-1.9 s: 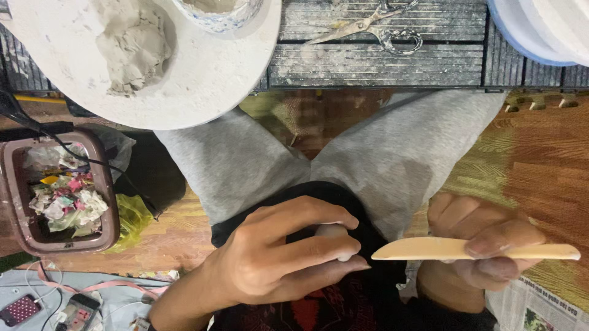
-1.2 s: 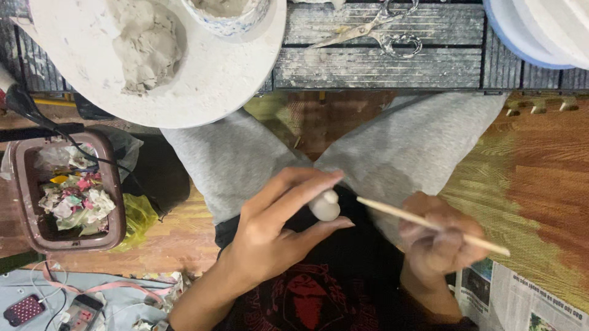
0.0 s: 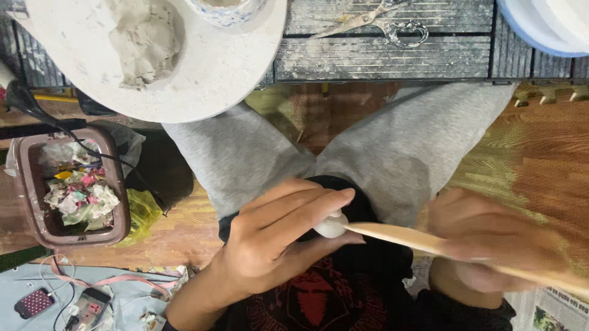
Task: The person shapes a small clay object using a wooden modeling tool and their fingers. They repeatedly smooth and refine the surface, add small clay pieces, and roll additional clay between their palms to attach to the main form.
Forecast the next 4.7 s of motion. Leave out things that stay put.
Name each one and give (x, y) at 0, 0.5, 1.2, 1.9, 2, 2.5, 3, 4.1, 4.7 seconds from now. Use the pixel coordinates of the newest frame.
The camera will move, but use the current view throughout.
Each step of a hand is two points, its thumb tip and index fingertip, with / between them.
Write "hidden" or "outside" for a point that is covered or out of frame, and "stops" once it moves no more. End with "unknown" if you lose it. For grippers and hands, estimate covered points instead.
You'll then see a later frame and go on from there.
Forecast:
small rounded gray clay figure: (331, 223) (336, 261) (342, 273) (343, 281) (341, 285) (347, 287) (347, 285) (344, 260) (346, 260)
wooden knife-shaped modeling tool: (465, 253) (476, 274) (482, 273) (479, 277) (482, 277) (485, 274) (500, 280) (474, 301) (478, 305)
left hand: (354, 243)/(348, 191) (369, 289)/(357, 226) (362, 321)/(361, 249) (348, 328)/(360, 259) outside/(358, 263) (334, 324)/(358, 257) (325, 301)/(363, 252) (332, 284)/(357, 226) (342, 295)/(351, 233)
right hand: (493, 275)/(463, 250) (473, 286)/(457, 258) (491, 285)/(477, 265) (506, 291)/(484, 261) (505, 299)/(477, 266) (505, 286)/(472, 261) (556, 308)/(500, 277) outside/(466, 299) outside/(470, 306)

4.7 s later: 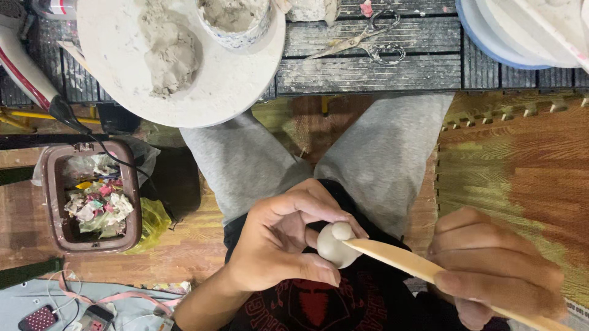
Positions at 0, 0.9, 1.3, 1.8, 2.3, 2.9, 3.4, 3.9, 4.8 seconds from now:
small rounded gray clay figure: (339, 245) (340, 231) (319, 203) (322, 232) (322, 234) (320, 237) (322, 240) (324, 228) (319, 203)
wooden knife-shaped modeling tool: (457, 280) (472, 268) (452, 219) (447, 240) (440, 251) (439, 252) (434, 244) (422, 234) (422, 225)
left hand: (336, 277)/(342, 219) (369, 252)/(336, 209) (327, 230)/(340, 187) (333, 263)/(327, 217) (333, 257)/(326, 212) (331, 260)/(322, 216) (327, 276)/(326, 222) (332, 263)/(320, 210) (323, 237)/(306, 188)
right hand: (470, 321)/(450, 282) (466, 276)/(459, 257) (457, 219)/(457, 214) (459, 240)/(443, 231) (440, 265)/(429, 241) (446, 260)/(435, 242) (441, 257)/(428, 241) (434, 235)/(420, 222) (437, 239)/(422, 224)

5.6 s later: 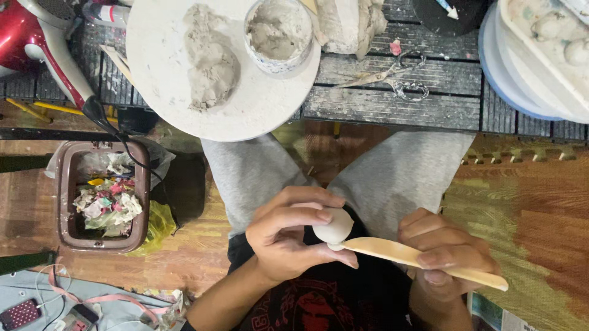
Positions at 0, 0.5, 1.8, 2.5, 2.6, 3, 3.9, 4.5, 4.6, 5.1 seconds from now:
small rounded gray clay figure: (333, 226) (339, 223) (334, 222) (331, 211) (329, 212) (340, 226) (355, 228) (354, 226) (352, 224) (362, 221)
wooden knife-shaped modeling tool: (425, 261) (425, 237) (437, 196) (398, 201) (399, 198) (400, 203) (400, 228) (396, 228) (392, 228) (416, 220)
left hand: (350, 261)/(327, 214) (342, 248)/(333, 210) (354, 246)/(349, 206) (351, 224)/(346, 192) (345, 221)/(345, 194) (352, 237)/(357, 218) (349, 237)/(359, 197) (348, 236)/(358, 203) (349, 235)/(359, 204) (359, 244)/(364, 206)
right hand: (434, 275)/(425, 256) (440, 248)/(426, 236) (439, 199)/(428, 192) (402, 217)/(402, 203) (403, 210)/(405, 194) (407, 223)/(412, 205) (355, 253)/(388, 242) (359, 248)/(388, 245) (356, 248)/(384, 247) (372, 248)/(408, 235)

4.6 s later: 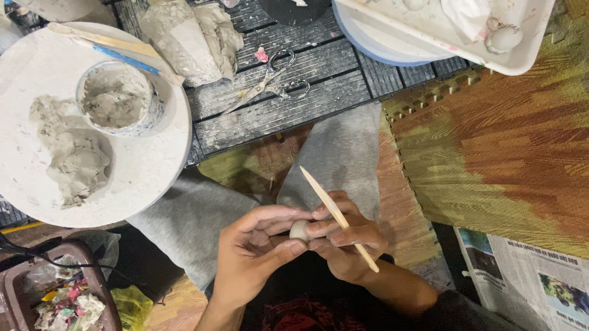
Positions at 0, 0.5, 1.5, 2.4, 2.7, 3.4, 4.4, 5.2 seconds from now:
small rounded gray clay figure: (300, 232) (300, 229) (297, 239) (293, 245) (294, 250) (295, 256) (299, 263) (302, 261)
wooden knife-shaped modeling tool: (339, 218) (355, 202) (354, 236) (374, 222) (371, 225) (378, 232) (395, 242) (391, 234)
left hand: (300, 244)/(299, 211) (307, 252)/(294, 215) (307, 261)/(294, 224) (309, 270)/(300, 224) (313, 276)/(301, 229) (314, 277)/(297, 233) (319, 292)/(302, 236) (320, 288)/(303, 235)
right hand: (316, 251)/(336, 241) (329, 246)/(352, 220) (326, 280)/(332, 260) (395, 205)/(380, 211) (388, 208)/(374, 209) (403, 215)/(376, 224) (427, 234)/(397, 231) (412, 221)/(392, 210)

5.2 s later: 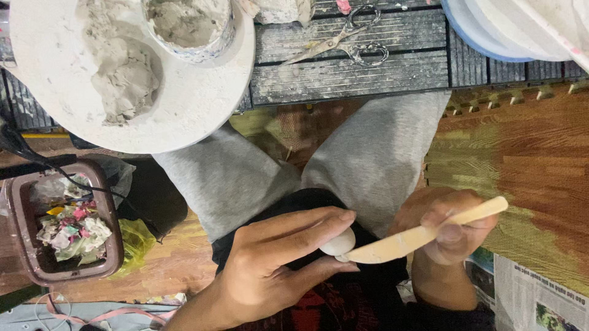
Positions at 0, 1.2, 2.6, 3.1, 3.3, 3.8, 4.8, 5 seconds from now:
small rounded gray clay figure: (338, 241) (330, 231) (319, 239) (329, 235) (335, 238) (347, 257) (329, 217) (310, 195)
wooden knife-shaped modeling tool: (426, 234) (451, 222) (426, 215) (376, 209) (381, 213) (410, 231) (378, 206) (327, 163)
left hand: (348, 271)/(348, 216) (347, 264)/(343, 212) (314, 273)/(317, 226) (313, 255)/(299, 218) (324, 265)/(307, 223) (341, 279)/(327, 264) (305, 228)/(306, 200) (303, 221)/(292, 172)
right hand: (454, 227)/(435, 211) (502, 208)/(461, 203) (470, 224)/(442, 214) (335, 259)/(366, 241) (337, 264)/(369, 246) (354, 269)/(382, 260) (344, 229)/(331, 194) (322, 209)/(343, 186)

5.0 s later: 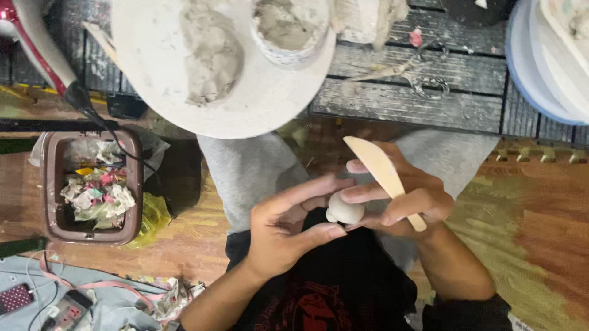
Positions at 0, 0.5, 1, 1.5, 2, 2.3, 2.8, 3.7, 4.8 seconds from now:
small rounded gray clay figure: (345, 208) (308, 172) (303, 164) (303, 180) (317, 203) (323, 209) (324, 211) (331, 236) (260, 185)
wooden knife-shaped modeling tool: (387, 181) (416, 69) (403, 27) (433, 43) (411, 54) stops
left hand: (335, 231)/(332, 182) (318, 196)/(306, 162) (316, 184)/(305, 152) (319, 194)/(312, 180) (334, 221)/(328, 202) (325, 215)/(324, 200) (322, 216)/(316, 207) (331, 263)/(318, 216) (261, 199)/(252, 172)
right hand: (353, 224)/(380, 206) (416, 79)/(417, 66) (383, 52)/(392, 31) (430, 61)/(442, 52) (364, 221)/(354, 182) (342, 220)/(338, 203) (349, 214)/(353, 188) (345, 268)/(349, 239) (250, 116)/(242, 87)

